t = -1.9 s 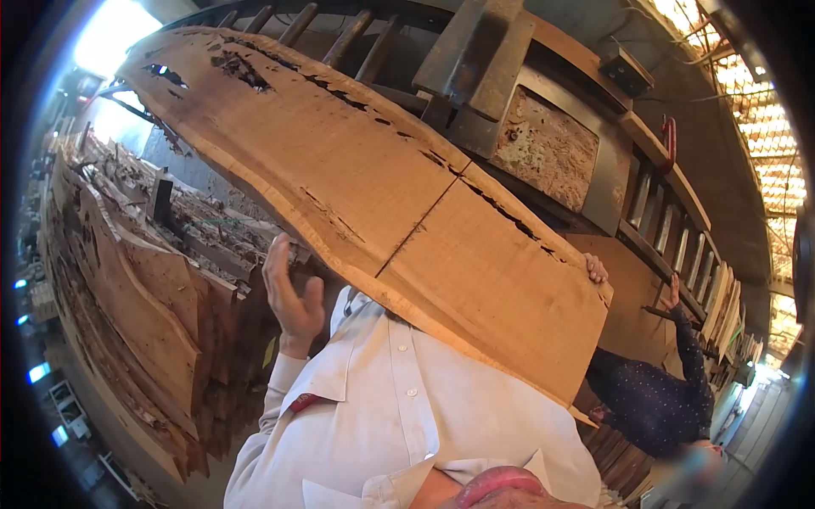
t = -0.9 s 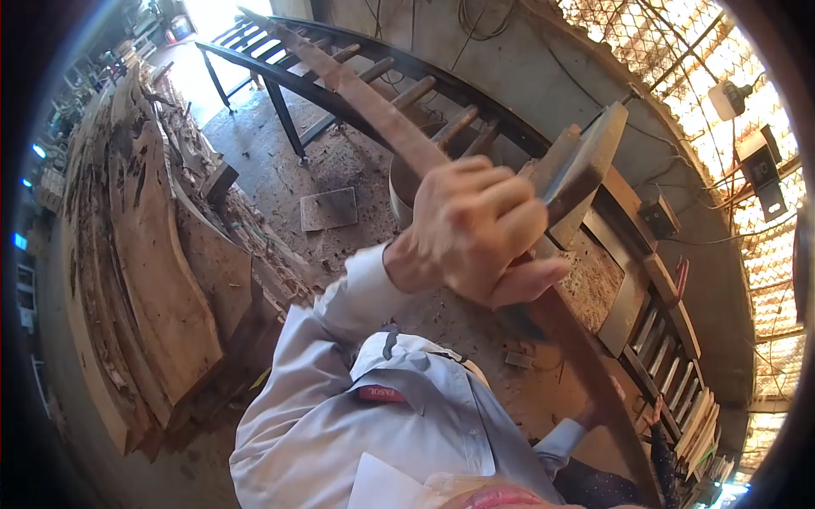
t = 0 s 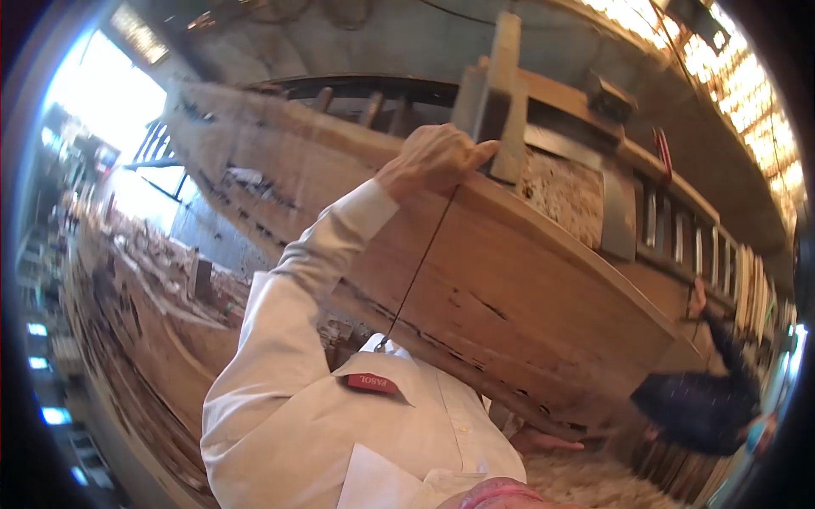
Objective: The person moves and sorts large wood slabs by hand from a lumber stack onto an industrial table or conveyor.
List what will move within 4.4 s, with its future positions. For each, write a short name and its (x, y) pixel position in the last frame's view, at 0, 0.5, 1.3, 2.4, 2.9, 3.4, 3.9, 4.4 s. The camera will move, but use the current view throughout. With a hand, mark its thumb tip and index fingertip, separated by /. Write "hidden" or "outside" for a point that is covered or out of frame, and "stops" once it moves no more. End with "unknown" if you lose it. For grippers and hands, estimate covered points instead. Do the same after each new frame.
long live-edge wood slab with dark holes: (312, 172) (347, 213) (331, 197) (327, 181) (327, 199) (354, 180) (372, 178) (371, 181)
left hand: (494, 147)/(454, 168) (470, 222)/(447, 230) (332, 229)/(313, 218) (316, 219)/(320, 216) (375, 259)/(376, 255) (356, 237)/(343, 223) (325, 218)/(328, 214) (337, 214)/(327, 209)
right hand: (587, 440)/(584, 414) (551, 447)/(550, 436) (573, 370)/(577, 364) (598, 321)/(591, 310) (603, 278)/(600, 275) (600, 318)/(625, 308) (622, 296)/(611, 296) (618, 287)/(603, 285)

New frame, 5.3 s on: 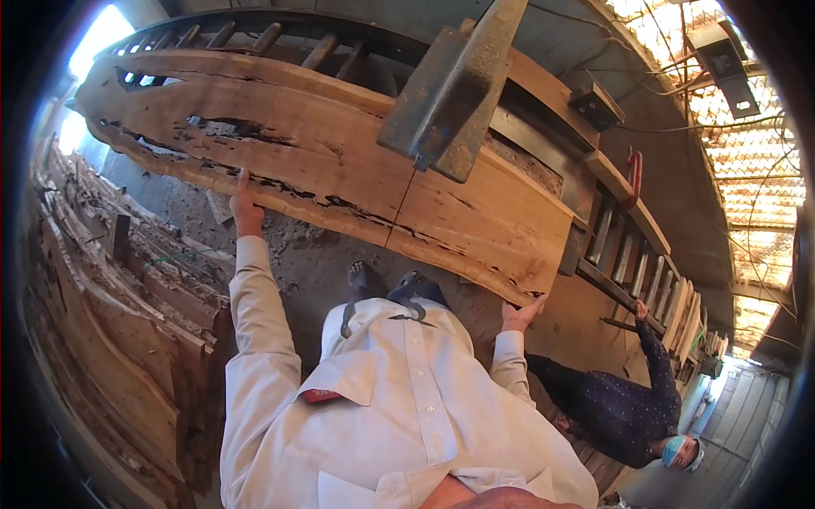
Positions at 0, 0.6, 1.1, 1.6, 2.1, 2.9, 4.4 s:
long live-edge wood slab with dark holes: (287, 134) (288, 138) (289, 142) (276, 134) (248, 132) (210, 122) (181, 93)
left hand: (245, 170)/(248, 170) (244, 168)/(245, 169) (244, 169)/(243, 171) (245, 169)/(246, 170) (266, 184)/(269, 180) (261, 172)/(265, 169) (238, 119)/(247, 126)
right hand: (548, 295)/(537, 285) (550, 295)/(534, 281) (549, 295)/(527, 283) (550, 295)/(534, 283) (552, 295)/(541, 283) (560, 288)/(552, 288) (533, 263)/(535, 262)

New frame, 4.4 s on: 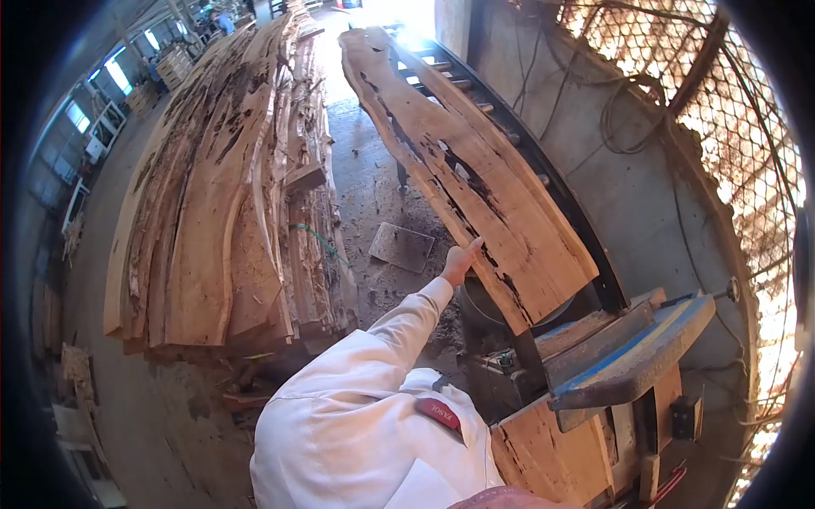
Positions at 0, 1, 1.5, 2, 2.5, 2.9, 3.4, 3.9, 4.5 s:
long live-edge wood slab with dark holes: (458, 165) (476, 184) (487, 198) (478, 188) stops
short rectangular wood slab piece: (554, 456) (547, 458) (548, 461) (545, 460) outside outside outside outside outside
left hand: (479, 239)/(478, 247) (477, 244)/(479, 249) (473, 258)/(474, 243) (464, 276)/(463, 281) (510, 443)/(508, 437) outside/(562, 507) outside (539, 490)/(537, 491) (514, 473)/(513, 472)
right hand: (548, 502)/(548, 501) outside/(535, 503) (533, 506)/(534, 496) (536, 507)/(538, 498) outside outside outside outside outside

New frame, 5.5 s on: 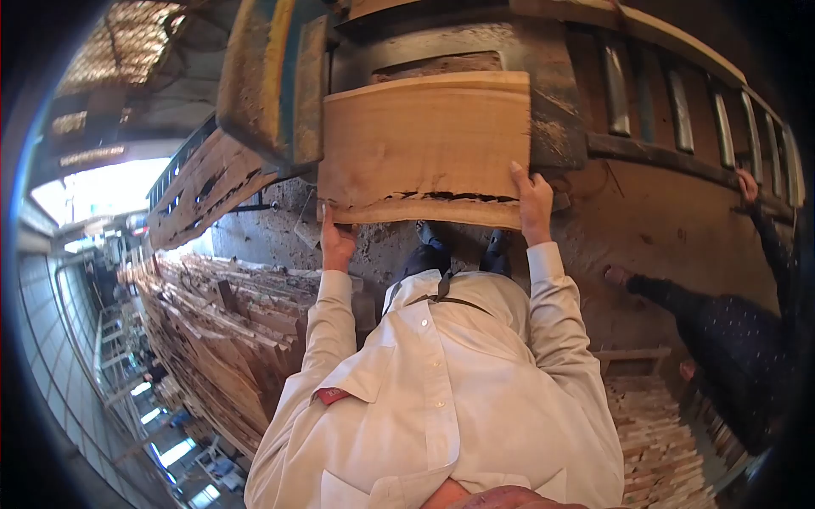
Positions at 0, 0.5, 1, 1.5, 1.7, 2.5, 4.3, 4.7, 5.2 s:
short rectangular wood slab piece: (427, 146) (385, 178) (388, 171) (397, 178) (400, 168) (409, 147) (409, 154) (393, 167) (386, 161)
left hand: (327, 204)/(336, 201) (362, 265)/(379, 264) (401, 323)/(406, 331) (430, 341)/(435, 344) (428, 343)/(434, 345) (449, 359)/(457, 361) (431, 350)/(442, 354) (411, 333)/(418, 337) (367, 284)/(374, 290)
right hand: (514, 165)/(517, 176) (505, 185)/(504, 180) (512, 174)/(506, 173) (506, 165)/(505, 165) (511, 164)/(510, 158) (533, 177)/(529, 143) (527, 171)/(525, 156) (512, 163)/(509, 167) (503, 170)/(506, 175)

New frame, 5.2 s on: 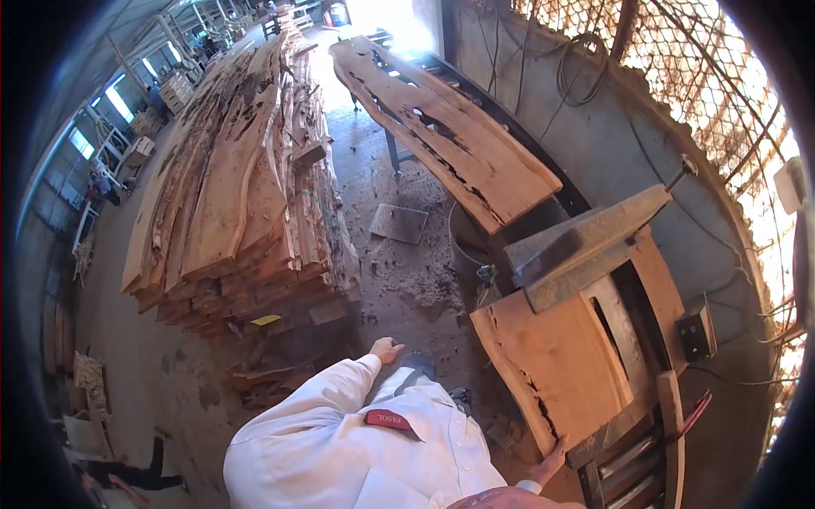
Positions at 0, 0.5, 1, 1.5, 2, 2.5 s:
short rectangular wood slab piece: (556, 363) (544, 320) (570, 364) (594, 442) (596, 427) (577, 420)
left hand: (403, 345)/(396, 351) (385, 331)/(375, 338) (395, 328)/(388, 333) (398, 346)/(389, 347) (386, 353)/(378, 356) (363, 332)/(359, 339)
right hand: (567, 437)/(558, 434) (545, 395)/(538, 394) (580, 453)/(576, 449) (602, 501)/(603, 508) (597, 445)/(598, 446) (455, 337)/(456, 336)

